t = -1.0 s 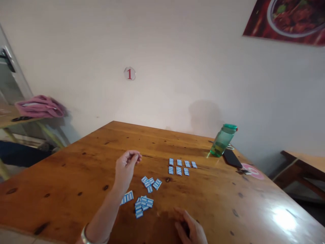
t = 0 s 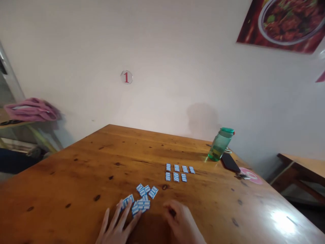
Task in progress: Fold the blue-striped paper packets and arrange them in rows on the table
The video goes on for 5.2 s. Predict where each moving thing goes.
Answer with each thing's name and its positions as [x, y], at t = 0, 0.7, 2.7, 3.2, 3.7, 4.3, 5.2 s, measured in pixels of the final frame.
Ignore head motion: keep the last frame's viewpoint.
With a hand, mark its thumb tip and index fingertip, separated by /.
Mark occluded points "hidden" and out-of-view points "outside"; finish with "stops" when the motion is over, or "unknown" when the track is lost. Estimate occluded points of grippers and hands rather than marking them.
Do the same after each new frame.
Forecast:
blue-striped paper packet: hidden hidden hidden hidden hidden [134, 173] [126, 170]
blue-striped paper packet: hidden hidden hidden hidden hidden [158, 182] [152, 213]
left hand: [134, 238]/[141, 210] [124, 215]/[128, 202] unknown
right hand: [166, 214]/[161, 211] [156, 188]/[151, 187] [152, 213]/[145, 208] [159, 204]/[145, 197] [147, 201]/[139, 195] [159, 178]/[158, 179] [154, 193]/[151, 192]

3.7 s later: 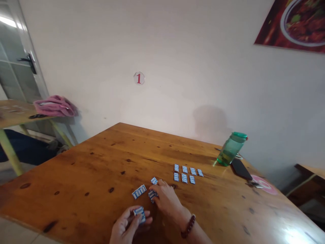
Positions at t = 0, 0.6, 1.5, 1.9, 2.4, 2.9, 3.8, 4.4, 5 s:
blue-striped paper packet: hidden [147, 170] [139, 166] [139, 166] [138, 166] [140, 167] [143, 178] stops
blue-striped paper packet: hidden [168, 181] [162, 209] stops
blue-striped paper packet: hidden hidden [159, 183] [161, 181] [160, 184] [159, 171] [157, 174] stops
right hand: [157, 198]/[149, 191] [169, 177]/[168, 178] [164, 191]/[160, 190] [164, 185]/[161, 182] [165, 188]/[160, 184] [163, 175]/[159, 175] [157, 184]/[155, 181] [160, 196]/[155, 192] [163, 184]/[165, 184]

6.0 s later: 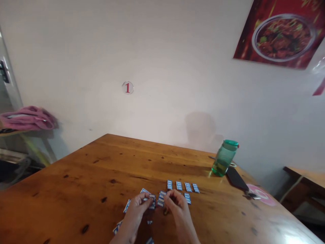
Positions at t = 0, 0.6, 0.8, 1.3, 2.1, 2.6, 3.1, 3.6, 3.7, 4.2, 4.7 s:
blue-striped paper packet: [150, 241] [150, 241] [150, 241] [150, 241] [152, 229] [156, 204] [154, 206] hidden hidden hidden hidden
stack of blue-striped packets: [153, 201] [157, 204] [147, 198] [133, 189] [140, 191] [149, 201] [153, 201] [155, 202] [156, 202] [129, 184] [122, 182]
left hand: [156, 198]/[154, 203] [159, 202]/[158, 208] [151, 197]/[151, 199] [133, 188]/[134, 185] [141, 192]/[141, 191] [153, 198]/[151, 202] [157, 201]/[154, 208] [158, 203]/[159, 209] [159, 204]/[160, 210] [131, 186]/[127, 185] [123, 184]/[118, 185]
right hand: [163, 196]/[166, 203] [159, 200]/[161, 207] [159, 200]/[157, 203] [160, 219]/[148, 220] [156, 224]/[153, 225] [157, 201]/[156, 204] [157, 202]/[159, 206] [158, 201]/[160, 203] [157, 202]/[160, 203] [160, 218]/[148, 213] unknown

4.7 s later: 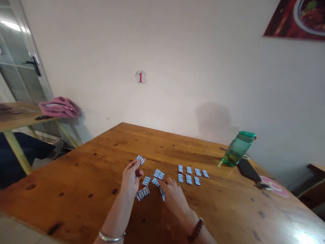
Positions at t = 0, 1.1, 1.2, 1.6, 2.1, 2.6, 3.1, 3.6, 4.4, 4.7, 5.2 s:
stack of blue-striped packets: [141, 160] [151, 166] [156, 169] [164, 175] [179, 176] [183, 173] stops
blue-striped paper packet: [155, 182] [155, 182] [155, 182] [155, 182] [155, 182] [155, 182] [158, 183] [151, 185] [148, 172] [148, 179] [149, 180]
left hand: [141, 161]/[138, 162] [152, 166]/[149, 166] [157, 169]/[155, 170] [167, 174]/[162, 176] [150, 164]/[149, 164] [156, 178]/[160, 182] [158, 180]/[160, 184] [150, 177]/[152, 178] [147, 171]/[149, 170] [143, 177]/[144, 174] [146, 178]/[149, 178]

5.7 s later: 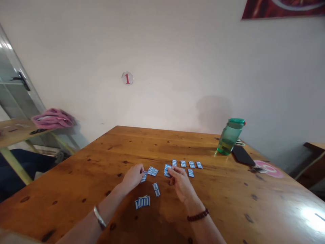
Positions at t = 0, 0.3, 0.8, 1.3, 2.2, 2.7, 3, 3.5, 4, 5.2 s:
blue-striped paper packet: [144, 178] [157, 173] [163, 174] [162, 176] hidden hidden hidden hidden hidden hidden
blue-striped paper packet: [145, 174] [160, 170] [165, 168] [163, 171] hidden hidden hidden hidden hidden hidden
left hand: [143, 176]/[145, 175] [160, 170]/[159, 165] [164, 171]/[166, 169] [166, 171]/[167, 173] [164, 172]/[164, 172] [164, 172]/[167, 172] [167, 171]/[167, 171] [163, 168]/[162, 171] [164, 170]/[162, 173] [164, 170]/[165, 172]

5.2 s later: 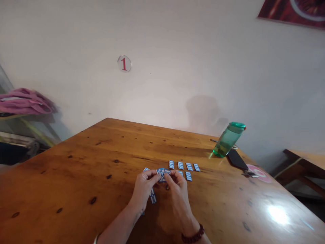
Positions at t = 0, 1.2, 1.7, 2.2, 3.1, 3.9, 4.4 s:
stack of blue-striped packets: [162, 174] [158, 183] [157, 183] [157, 183] [160, 182] [161, 174] [157, 177]
left hand: [163, 175]/[164, 177] [148, 179]/[154, 170] [149, 190]/[154, 174] [148, 189]/[155, 174] [143, 198]/[159, 180] [161, 178]/[158, 178] [156, 174]/[155, 177]
right hand: [165, 173]/[165, 176] [162, 183]/[159, 185] [162, 184]/[158, 185] [163, 183]/[158, 185] [163, 184]/[158, 185] [159, 176]/[160, 180] [166, 170]/[162, 179]

